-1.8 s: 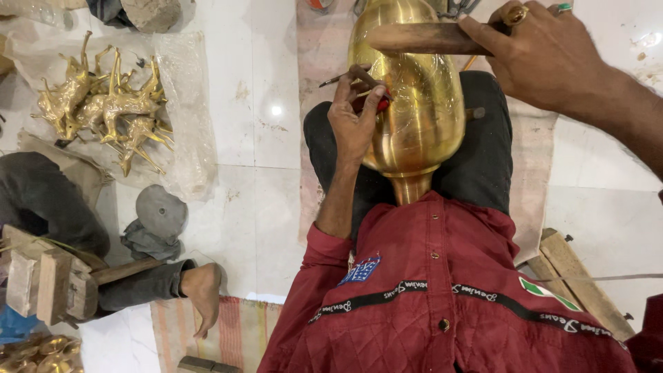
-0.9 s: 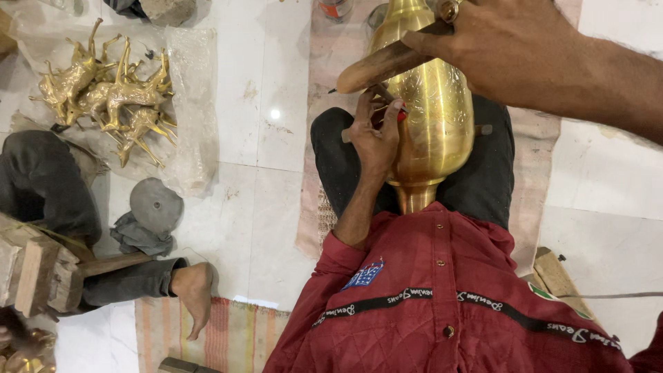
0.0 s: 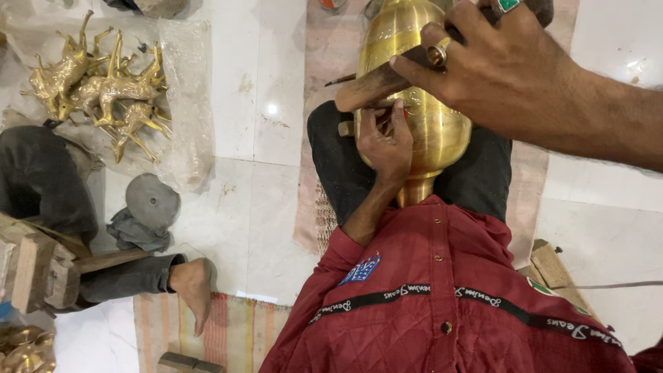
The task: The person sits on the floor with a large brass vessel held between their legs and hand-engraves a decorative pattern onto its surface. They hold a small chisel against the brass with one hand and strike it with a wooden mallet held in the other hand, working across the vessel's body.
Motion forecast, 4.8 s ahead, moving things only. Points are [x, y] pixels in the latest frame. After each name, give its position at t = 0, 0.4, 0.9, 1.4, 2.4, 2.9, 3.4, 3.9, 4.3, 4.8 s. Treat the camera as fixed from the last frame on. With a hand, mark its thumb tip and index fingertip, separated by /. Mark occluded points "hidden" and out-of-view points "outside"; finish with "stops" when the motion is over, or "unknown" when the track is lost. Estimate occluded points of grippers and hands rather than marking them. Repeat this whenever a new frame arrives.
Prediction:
small metal chisel: [385, 116] [389, 118] [390, 119] [394, 105] [415, 83] [425, 81] [437, 84] [453, 102] [453, 108] [450, 96]
wooden mallet stick: [430, 58] [440, 64] [440, 71] [440, 66] [486, 36] [512, 46] [498, 117] [493, 138] [529, 126] [510, 106]
left hand: [399, 102]/[388, 101] [404, 105]/[392, 100] [407, 108]/[392, 99] [410, 102]/[399, 92] [421, 97]/[413, 66] [427, 96]/[427, 65] [429, 95]/[446, 60] [434, 105]/[468, 87] [433, 108]/[462, 99] [429, 101]/[459, 86]
right hand: [445, 74]/[401, 54] [452, 83]/[410, 64] [463, 83]/[418, 63] [483, 93]/[444, 55] [540, 57]/[509, 20] [553, 74]/[529, 37] [513, 154]/[510, 114] [509, 174]/[510, 136] [517, 172]/[536, 139] [532, 146]/[538, 103]

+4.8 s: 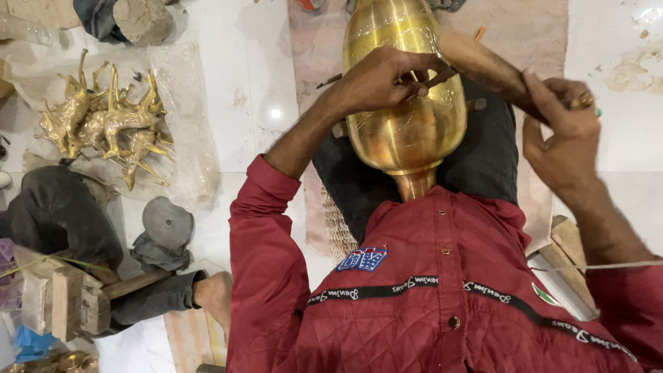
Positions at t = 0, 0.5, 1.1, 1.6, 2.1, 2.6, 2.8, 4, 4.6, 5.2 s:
small metal chisel: [439, 78] [420, 64] [390, 76] [382, 84] [388, 81] [409, 65] [423, 64] [450, 90] [444, 91] [438, 77]
wooden mallet stick: [503, 79] [497, 43] [461, 11] [468, 32] [449, 18] [498, 18] [537, 36] [487, 127] [509, 109] [486, 114]
left hand: [419, 86]/[447, 66] [415, 82]/[422, 53] [401, 89]/[388, 63] [394, 90]/[376, 70] [397, 94]/[379, 71] [411, 81]/[408, 48] [415, 85]/[419, 48] [432, 97]/[458, 77] [425, 93]/[453, 77] [414, 81]/[447, 60]
right hand: [533, 118]/[532, 72] [534, 70]/[520, 27] [522, 34]/[486, 15] [522, 47]/[480, 26] [510, 35]/[468, 5] [543, 40]/[514, 7] [555, 66]/[539, 23] [501, 163]/[507, 120] [522, 155]/[532, 119] [508, 156]/[511, 113]

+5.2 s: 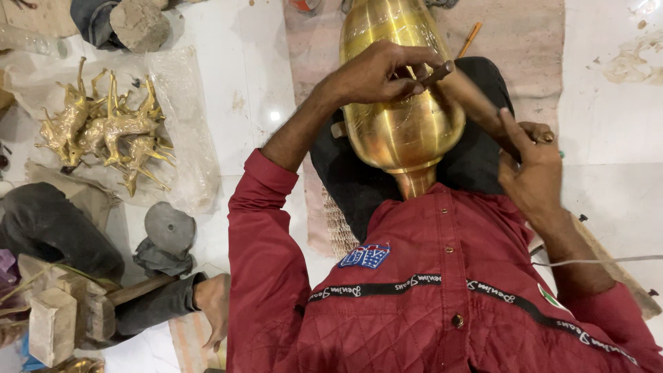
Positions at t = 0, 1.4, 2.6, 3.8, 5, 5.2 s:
small metal chisel: [435, 76] [414, 62] [408, 55] [375, 65] [373, 74] [376, 75]
wooden mallet stick: [485, 112] [522, 40] [518, 87] [411, 6] [405, 24] [404, 22]
left hand: [411, 81]/[444, 59] [412, 81]/[416, 53] [407, 70]/[418, 41] [383, 78]/[368, 49] [382, 84]/[364, 60] [384, 85]/[365, 61]
right hand: [507, 153]/[509, 110] [534, 73]/[528, 18] [519, 136]/[536, 92] [471, 6]/outside [465, 21]/[405, 2] [464, 23]/[403, 2]

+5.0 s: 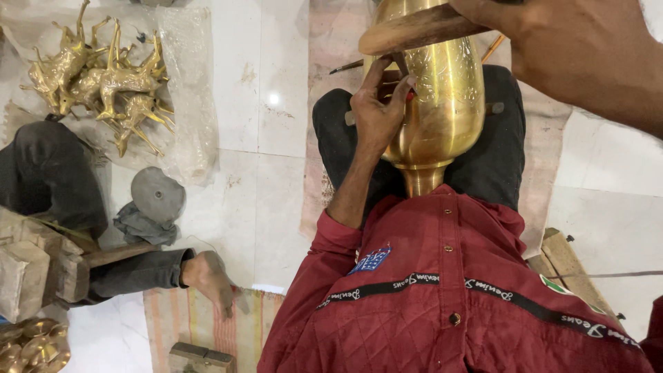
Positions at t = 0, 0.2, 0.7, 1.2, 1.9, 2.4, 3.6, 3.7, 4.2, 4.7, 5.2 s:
small metal chisel: [402, 68] [405, 70] [399, 76] [395, 79] [396, 87] [338, 94] [341, 94] [339, 95] [341, 90] [332, 94] [345, 84]
wooden mallet stick: [456, 21] [456, 19] [447, 19] [447, 28] [465, 36] [506, 50] [489, 32] [492, 33] [476, 31] [508, 36] [490, 42]
left hand: [409, 80]/[395, 52] [412, 81]/[396, 53] [409, 86]/[392, 61] [408, 87]/[391, 72] [410, 89]/[394, 76] [353, 94]/[336, 86] [347, 93]/[345, 88] [344, 91]/[342, 85] [345, 85]/[340, 79] [338, 89]/[337, 84] [350, 88]/[356, 79]
right hand: [516, 27]/outside [515, 29]/outside [503, 34]/[457, 1] [502, 47]/[450, 4] [495, 53]/[443, 15] [549, 71]/[521, 37] [467, 38]/[460, 41] [463, 44]/[464, 40] [446, 62]/[476, 53] [482, 49]/[482, 45] [468, 56]/[478, 39]

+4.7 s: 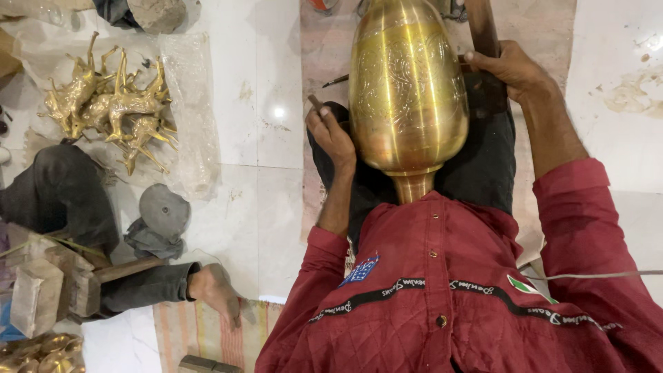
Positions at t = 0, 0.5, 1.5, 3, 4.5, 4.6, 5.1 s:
small metal chisel: [318, 106] [329, 96] [326, 93] [387, 77] [386, 116] stops
wooden mallet stick: [485, 41] [469, 48] [496, 51] [445, 24] [441, 72] [445, 69] [453, 69]
left hand: [323, 101]/[322, 96] [334, 99]/[340, 91] [334, 95]/[332, 88] [398, 89]/[382, 65] [400, 105]/[391, 96] stops
right hand: [460, 55]/[462, 51] [447, 63]/[459, 45] [482, 73]/[501, 62] [498, 39]/[460, 14] [457, 88]/[413, 71] [457, 87]/[411, 70] [465, 90]/[417, 71]

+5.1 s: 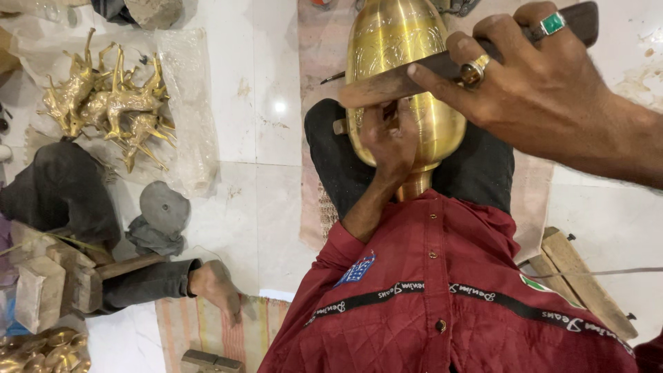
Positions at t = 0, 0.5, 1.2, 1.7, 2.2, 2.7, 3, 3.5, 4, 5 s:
small metal chisel: [390, 110] [393, 106] [392, 97] [396, 92] [401, 85] [411, 77] [419, 70] [428, 62] [442, 64] [466, 94]
wooden mallet stick: [456, 62] [451, 62] [447, 49] [463, 44] [465, 39] [476, 35] [507, 22] [512, 34] [528, 55] [496, 143]
left hand: [403, 101]/[393, 89] [407, 96]/[392, 82] [408, 92]/[397, 83] [410, 91]/[399, 79] [413, 87]/[402, 79] [419, 86]/[407, 68] [424, 85]/[419, 57] [430, 83]/[428, 55] [438, 84]/[441, 58] [442, 106]/[482, 85]
right hand: [469, 84]/[418, 64] [480, 78]/[433, 61] [492, 60]/[450, 37] [497, 57]/[453, 29] [505, 51]/[470, 26] [534, 65]/[480, 21] [552, 40]/[527, 14] [575, 46]/[535, 14] [574, 87]/[554, 43] [499, 179]/[508, 141]

